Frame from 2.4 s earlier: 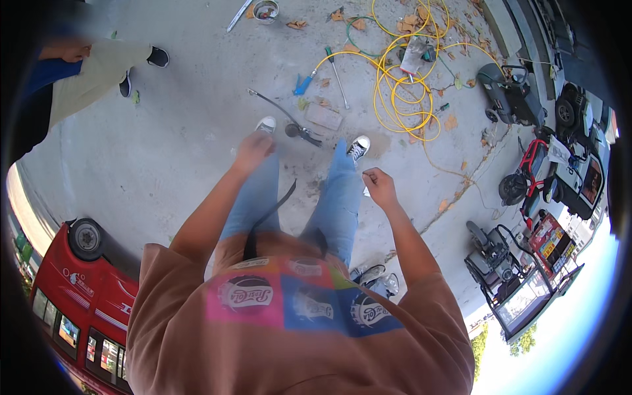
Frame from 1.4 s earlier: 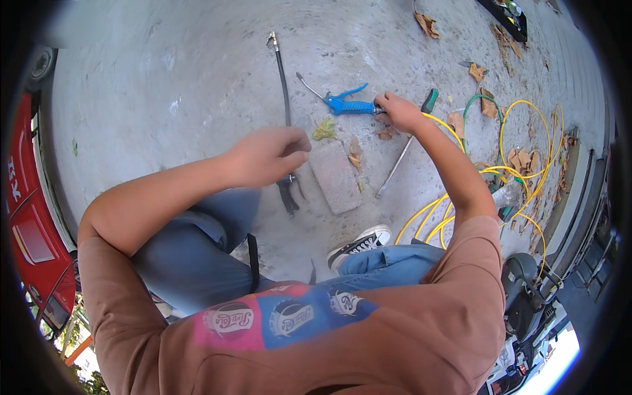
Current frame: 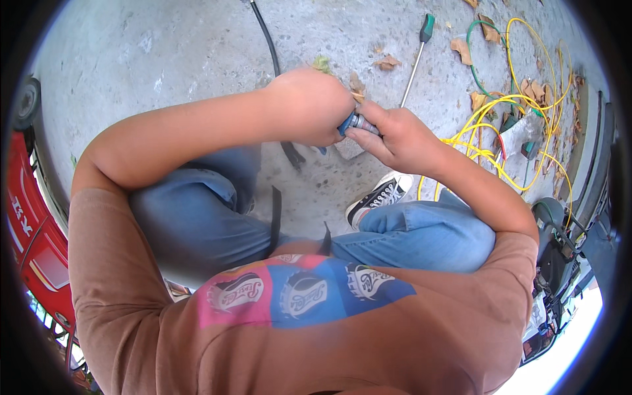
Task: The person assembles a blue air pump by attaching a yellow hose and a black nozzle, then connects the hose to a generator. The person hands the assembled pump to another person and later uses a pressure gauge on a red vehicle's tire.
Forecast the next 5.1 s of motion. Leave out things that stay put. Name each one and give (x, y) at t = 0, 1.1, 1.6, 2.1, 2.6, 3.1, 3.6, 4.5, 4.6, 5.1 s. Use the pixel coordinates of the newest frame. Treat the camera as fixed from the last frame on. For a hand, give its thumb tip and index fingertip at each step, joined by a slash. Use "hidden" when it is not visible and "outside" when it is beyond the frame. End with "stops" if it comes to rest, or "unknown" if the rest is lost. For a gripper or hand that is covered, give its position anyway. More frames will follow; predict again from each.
blue air blow gun: (345, 124) (356, 7) (416, 37) (383, 43) (374, 38) (415, 21) (429, 25) (426, 71) (400, 45) (354, 26)
yellow air hose: (479, 128) (492, 114) (493, 122) (488, 124) (493, 112) (490, 109) (491, 108) (490, 114) stops
left hand: (326, 132)/(322, 117) (390, 47)/(392, 62) (405, 43)/(428, 50) (389, 12)/(400, 32) (377, 5)/(393, 25) (377, 29)/(408, 41) (408, 65)/(422, 85) (424, 120)/(417, 126) (409, 89)/(404, 96) (383, 50)/(384, 60)
right hand: (351, 141)/(357, 123) (403, 73)/(403, 69) (435, 74)/(412, 80) (428, 80)/(409, 96) (419, 75)/(397, 94) (435, 66)/(413, 75) (422, 83)/(420, 73) (438, 72)/(416, 77) (432, 80)/(408, 88) (387, 111)/(392, 122)

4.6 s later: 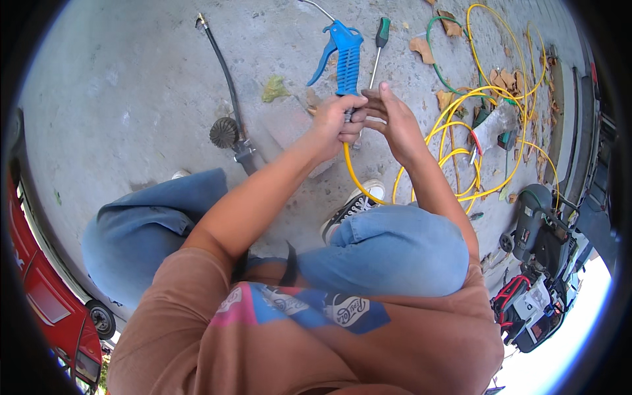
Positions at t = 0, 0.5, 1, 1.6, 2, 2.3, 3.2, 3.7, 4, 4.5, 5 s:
blue air blow gun: (346, 53) (299, 41) (311, 26) (381, 57) (364, 49) (364, 69) (390, 79) (370, 73) (377, 71) (381, 75) (393, 68)
yellow air hose: (454, 114) (450, 114) (448, 109) (452, 99) (451, 97) (446, 95) (455, 91) (459, 94) (455, 97) (454, 98) (459, 93)
left hand: (362, 98)/(357, 107) (330, 62)/(331, 72) (347, 64)/(343, 82) (382, 106)/(378, 116) (381, 110)/(377, 119) (389, 124)/(371, 127) (393, 123)/(373, 136) (370, 120)/(366, 127) (365, 111)/(359, 115) (380, 128)/(371, 136) (379, 114)/(366, 108)
right hand: (385, 84)/(363, 97) (342, 125)/(350, 136) (349, 118)/(348, 129) (350, 65)/(357, 77) (339, 39)/(355, 62) (352, 38)/(367, 68) (387, 74)/(386, 67) (375, 69)/(390, 76) (346, 87)/(380, 98) (362, 96)/(373, 93) (374, 81)/(385, 86)

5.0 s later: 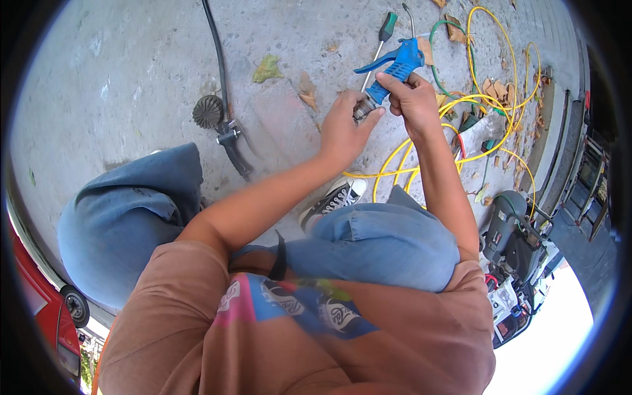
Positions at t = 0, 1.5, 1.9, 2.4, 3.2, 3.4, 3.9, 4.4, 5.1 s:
blue air blow gun: (400, 66) (376, 54) (384, 58) (410, 67) (407, 68) (419, 72) (396, 68) (381, 68) (373, 79)
yellow air hose: (461, 102) (450, 108) (448, 108) (456, 104) (454, 105) (459, 104) (452, 107) stops
left hand: (378, 109)/(364, 101) (362, 99)/(345, 100) (370, 102)/(354, 105) (390, 115)/(384, 118) (389, 112)/(383, 112) (405, 135)/(401, 130) (407, 137)/(390, 142) (373, 119)/(373, 115) (376, 130)/(377, 128)
right hand: (379, 76)/(388, 82) (352, 82)/(369, 72) (369, 82)/(370, 78) (398, 96)/(386, 80) (373, 99)/(380, 90) (390, 113)/(388, 87) (403, 103)/(371, 89) (355, 104)/(374, 104) (359, 114)/(363, 103)

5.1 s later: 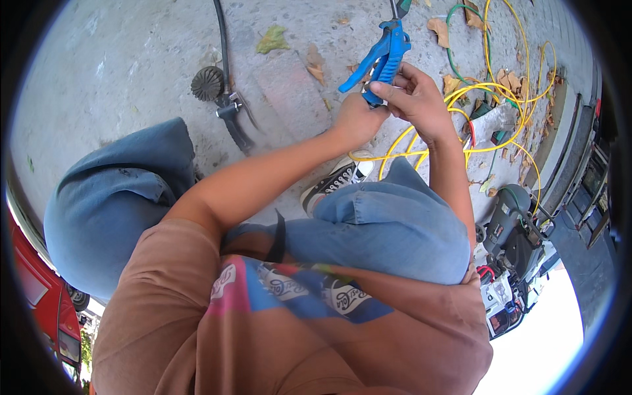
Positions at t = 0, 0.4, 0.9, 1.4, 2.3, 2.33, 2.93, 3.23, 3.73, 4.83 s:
blue air blow gun: (389, 54) (385, 60) (396, 41) (433, 64) (401, 49) (403, 52) (410, 57) (418, 49) (399, 49) (360, 19)
yellow air hose: (467, 93) (464, 98) (468, 99) (471, 97) (476, 97) (476, 94) (481, 100) (477, 99) (468, 106) (460, 96)
left hand: (389, 109)/(390, 107) (386, 110)/(385, 112) (398, 98)/(389, 103) (428, 141)/(417, 135) (407, 119)/(401, 118) (406, 114)/(401, 111) (416, 130)/(399, 127) (410, 111)/(394, 119) (426, 102)/(402, 125) (391, 32)/(395, 47)
right hand: (374, 89)/(377, 79) (365, 97)/(375, 79) (378, 94)/(381, 77) (431, 96)/(391, 73) (393, 84)/(389, 79) (383, 86)/(390, 80) (404, 96)/(390, 69) (393, 92)/(395, 80) (420, 72)/(383, 72) (389, 65)/(365, 81)

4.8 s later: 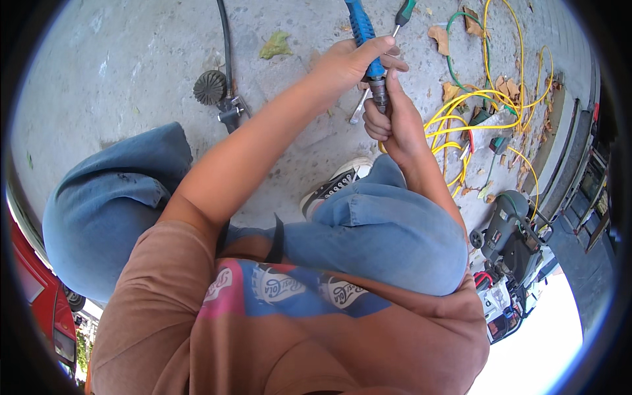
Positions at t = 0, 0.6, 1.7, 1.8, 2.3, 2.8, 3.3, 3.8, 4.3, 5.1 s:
blue air blow gun: (362, 28) (359, 25) (323, 119) (308, 136) (296, 136) (317, 136) (314, 142) (257, 48) (228, 51) (236, 32)
yellow air hose: (459, 104) (456, 103) (457, 102) (451, 100) (447, 97) (453, 88) (452, 90) (457, 96) (455, 98) (454, 92)
left hand: (393, 41)/(396, 55) (391, 36)/(385, 57) (311, 139)/(310, 113) (307, 162)/(296, 137) (280, 149)/(281, 132) (296, 149)/(295, 128) (300, 159)/(295, 140) (302, 122)/(315, 104) (284, 112)/(291, 98) (298, 101)/(308, 88)
right hand: (390, 73)/(366, 88) (387, 69)/(365, 85) (329, 137)/(328, 119) (324, 148)/(332, 125) (310, 126)/(305, 156) (333, 151)/(341, 124) (329, 154)/(356, 135) (349, 111)/(324, 162) (314, 140)/(322, 132) (320, 116)/(352, 158)

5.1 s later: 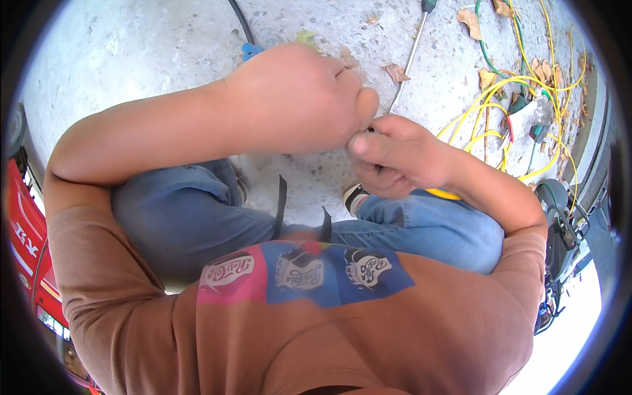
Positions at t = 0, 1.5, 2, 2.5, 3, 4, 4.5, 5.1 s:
blue air blow gun: (254, 52) (333, 149) (336, 163) (332, 128) (326, 131) (314, 49) (305, 4) outside
yellow air hose: (484, 102) (490, 109) (497, 116) (493, 118) (486, 111) (481, 115) (506, 103) (533, 110)
left hand: (329, 113)/(336, 101) (303, 154)/(308, 135) (316, 174)/(317, 158) (307, 118)/(313, 106) (298, 133)/(305, 111) (306, 151)/(306, 118) (313, 58)/(312, 35) (433, 7)/(435, 30)
right hand: (348, 137)/(384, 171) (331, 176)/(349, 175) (350, 178)/(360, 175) (327, 169)/(366, 170) (331, 154)/(333, 154) (352, 152)/(369, 147) (377, 81)/(364, 96) (413, 78)/(406, 82)

